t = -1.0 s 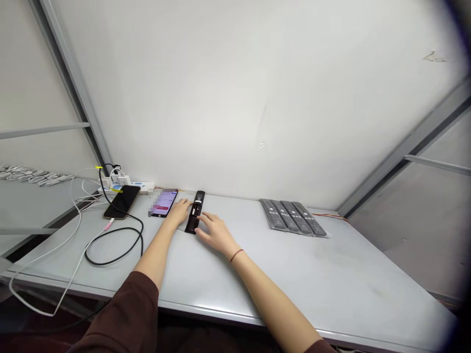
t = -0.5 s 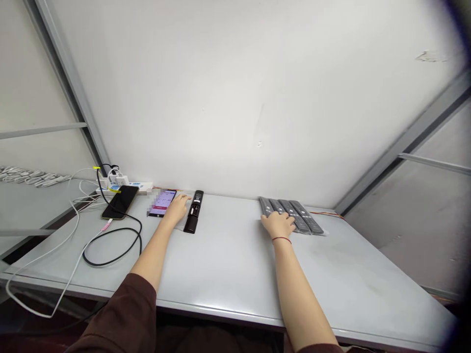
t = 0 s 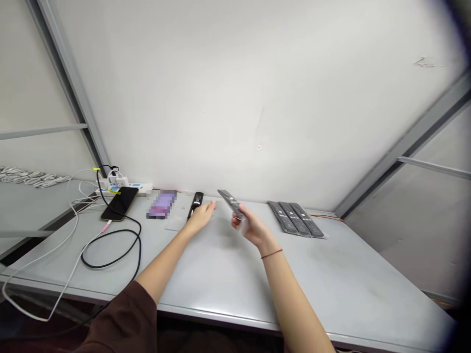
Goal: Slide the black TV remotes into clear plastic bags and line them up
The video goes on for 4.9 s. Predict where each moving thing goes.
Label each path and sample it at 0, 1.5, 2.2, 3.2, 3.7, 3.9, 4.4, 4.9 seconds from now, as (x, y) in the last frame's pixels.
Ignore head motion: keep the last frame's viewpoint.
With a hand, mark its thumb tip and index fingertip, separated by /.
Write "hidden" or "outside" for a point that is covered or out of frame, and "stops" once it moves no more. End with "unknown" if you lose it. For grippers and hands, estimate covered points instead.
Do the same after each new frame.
black TV remote: (232, 203) (206, 217) (217, 219) (216, 220) (216, 220) (217, 219) (215, 210) (219, 204)
clear plastic bag: (232, 203) (198, 185) (180, 212) stops
left hand: (214, 201)/(218, 207) (188, 182)/(195, 181) (179, 197)/(179, 194) unknown
right hand: (238, 204)/(235, 209) (202, 239)/(205, 241) (215, 226)/(217, 231) (213, 227)/(215, 233) (214, 228)/(215, 233) (215, 221)/(215, 231) (222, 211)/(210, 223) (217, 219)/(220, 214)

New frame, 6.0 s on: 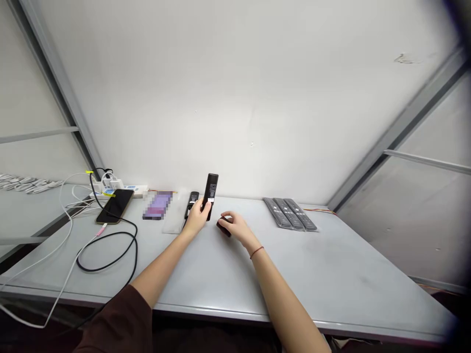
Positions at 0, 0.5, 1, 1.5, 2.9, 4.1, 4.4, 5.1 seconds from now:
black TV remote: hidden (214, 220) (214, 221) (202, 206) stops
black TV remote: (277, 213) (277, 213) (277, 213) (277, 213) (277, 213) (267, 211) (247, 215) (203, 201)
clear plastic bag: (277, 213) (277, 213) (277, 213) (277, 213) (277, 213) (267, 211) (247, 215) (203, 201)
black battery cover: (224, 228) (226, 230) (226, 231) (224, 230) (199, 228) hidden hidden hidden
right hand: (218, 221)/(220, 217) (224, 221)/(226, 223) (223, 221)/(225, 221) (221, 224)/(222, 223) (202, 235)/(198, 226) (259, 215)/(269, 212) (243, 204)/(244, 211) (199, 229)/(197, 230)

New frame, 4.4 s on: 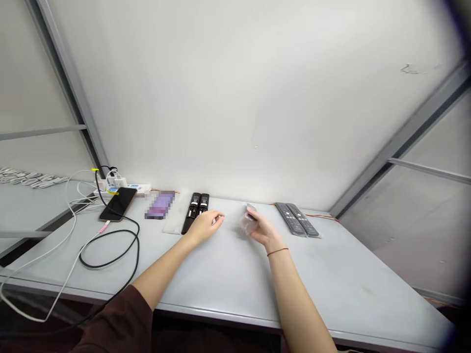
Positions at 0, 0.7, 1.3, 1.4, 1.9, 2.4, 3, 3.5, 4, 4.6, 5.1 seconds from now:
black TV remote: (249, 218) (207, 202) (205, 219) (208, 220) (218, 219) (217, 220) (216, 220) (217, 214) (212, 211) (219, 205) (214, 198)
clear plastic bag: (249, 218) (207, 202) (197, 194) (202, 193) (176, 202) (179, 211) (181, 207) (177, 211) stops
black battery cover: hidden hidden hidden hidden hidden hidden hidden hidden (218, 227) (222, 221) (227, 228)
left hand: (222, 218)/(224, 217) (202, 193)/(210, 196) (193, 187)/(199, 185) (198, 189)/(203, 190) (176, 192)/(174, 187) (181, 201)/(179, 193) (184, 208)/(187, 203) (208, 197)/(215, 202) (208, 198)/(212, 200) (221, 206)/(222, 206) (217, 204)/(217, 201)
right hand: (246, 207)/(246, 214) (201, 230)/(199, 231) (201, 232)/(204, 234) (203, 231)/(206, 228) (214, 225)/(217, 226) (214, 224)/(216, 225) (214, 224)/(215, 225) (223, 214)/(216, 220) (214, 224)/(214, 220) (221, 211)/(216, 217) (222, 216)/(220, 220)

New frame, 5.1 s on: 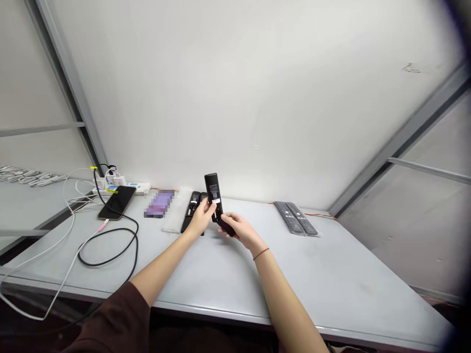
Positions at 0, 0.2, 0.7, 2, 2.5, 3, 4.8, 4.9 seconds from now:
black TV remote: (214, 197) (214, 202) (224, 232) (213, 207) stops
black TV remote: (289, 218) (289, 218) (289, 218) (289, 218) (289, 218) (289, 218) hidden (239, 204)
clear plastic bag: (289, 218) (289, 218) (289, 218) (289, 218) (289, 218) (289, 218) hidden (239, 207)
black battery cover: (227, 227) (237, 230) (239, 232) (229, 230) (224, 232) (211, 229) stops
left hand: (216, 203)/(217, 199) (217, 204)/(216, 208) (228, 229)/(227, 226) (213, 221)/(214, 219) (210, 216)/(211, 214) (197, 234)/(203, 225) (218, 213)/(220, 216) (216, 205)/(221, 210)
right hand: (222, 215)/(220, 219) (229, 219)/(229, 221) (234, 222)/(235, 226) (229, 232)/(226, 223) (226, 241)/(219, 229) (213, 238)/(210, 228) unknown

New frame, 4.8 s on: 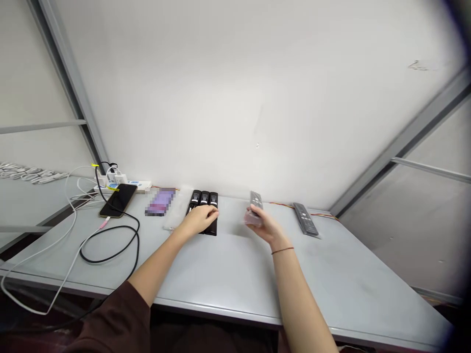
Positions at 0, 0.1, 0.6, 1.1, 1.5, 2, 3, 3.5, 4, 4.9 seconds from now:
black TV remote: hidden (240, 202) (208, 202) (207, 223) (214, 228) (228, 224) (229, 223) (229, 223) (222, 221) (220, 205)
clear plastic bag: hidden (240, 205) (208, 206) (199, 197) (204, 192) (177, 198) (179, 207) stops
left hand: (219, 212)/(220, 215) (217, 203)/(222, 209) (199, 189)/(215, 197) (189, 184)/(198, 180) (197, 188)/(206, 186) (176, 187)/(178, 187) (186, 200)/(186, 196) (188, 199)/(190, 195) (218, 203)/(225, 211) (223, 205)/(224, 208)

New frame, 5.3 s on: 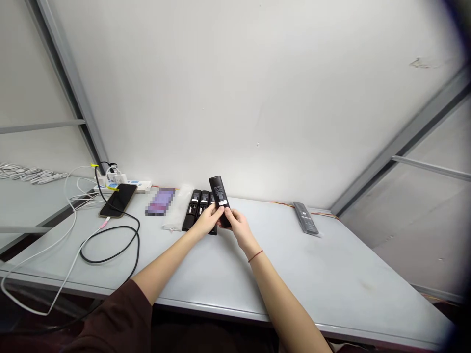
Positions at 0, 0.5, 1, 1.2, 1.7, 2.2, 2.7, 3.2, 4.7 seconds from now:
black TV remote: (221, 201) (222, 199) (233, 224) (235, 234) (235, 236) (228, 209) (225, 206) stops
black TV remote: (305, 218) (305, 218) (305, 218) (305, 218) (305, 218) (305, 218) (305, 218) (305, 218) (291, 218)
black battery cover: (224, 218) (227, 220) (250, 227) (248, 230) (248, 229) (243, 226) (238, 228) (229, 231) (224, 228)
left hand: (225, 207)/(226, 206) (224, 205)/(223, 198) (235, 222)/(231, 211) (238, 233)/(238, 226) (237, 261)/(235, 257) (230, 224)/(227, 223) (229, 220)/(226, 218) (209, 232)/(210, 221) (220, 219)/(219, 217)
right hand: (225, 208)/(222, 215) (224, 208)/(222, 212) (245, 218)/(247, 221) (244, 219)/(247, 224) (245, 226)/(247, 222) (245, 231)/(240, 222) (241, 237)/(234, 224) (230, 240)/(226, 228) (282, 218)/(283, 226)

